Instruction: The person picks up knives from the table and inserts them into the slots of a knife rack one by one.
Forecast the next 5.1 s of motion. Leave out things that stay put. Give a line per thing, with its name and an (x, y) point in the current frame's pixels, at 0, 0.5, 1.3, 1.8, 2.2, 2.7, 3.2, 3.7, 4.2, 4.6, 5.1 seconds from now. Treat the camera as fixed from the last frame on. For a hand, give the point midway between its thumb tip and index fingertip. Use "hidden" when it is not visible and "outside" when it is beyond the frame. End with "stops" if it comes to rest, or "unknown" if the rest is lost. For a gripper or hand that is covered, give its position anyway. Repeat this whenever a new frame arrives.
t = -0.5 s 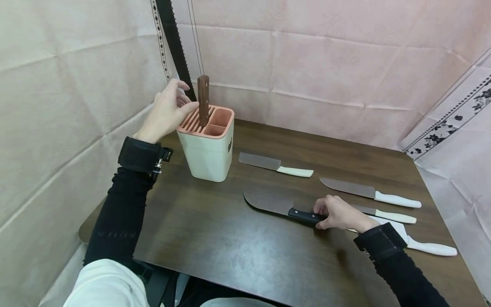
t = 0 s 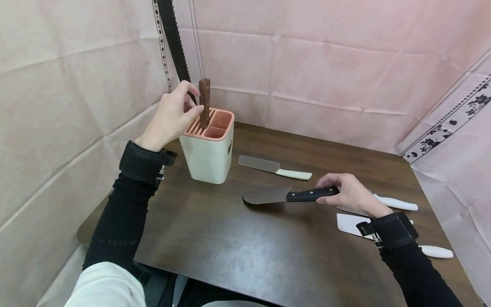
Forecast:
black-handled knife: (286, 196) (283, 178) (289, 172) (287, 170) (286, 169) (282, 167) (276, 166) (274, 165) (271, 163) (268, 162) (265, 161)
left hand: (197, 100) (205, 105) (229, 119) (237, 122) (240, 124) (242, 124) (247, 125) (253, 130) (259, 134) (260, 135) (268, 142)
right hand: (316, 195) (313, 157) (309, 140) (304, 134) (300, 132) (295, 130) (289, 129) (285, 127) (281, 126) (278, 125) (275, 125)

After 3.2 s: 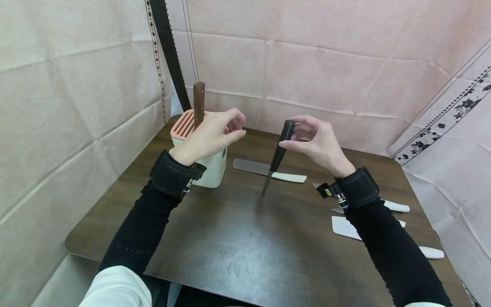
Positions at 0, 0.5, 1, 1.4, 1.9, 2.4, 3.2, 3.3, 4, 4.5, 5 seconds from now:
black-handled knife: (272, 170) (270, 169) (267, 167) (264, 166) (261, 165) (260, 164) (255, 154) (254, 152) (249, 134) (246, 126) (240, 118)
left hand: (242, 129) (249, 133) (255, 137) (255, 139) (264, 145) (267, 145) (262, 130) (262, 128) (256, 105) (251, 94) (245, 84)
right hand: (284, 133) (281, 131) (277, 130) (273, 129) (271, 129) (271, 127) (288, 133) (290, 134) (293, 145) (291, 149) (289, 151)

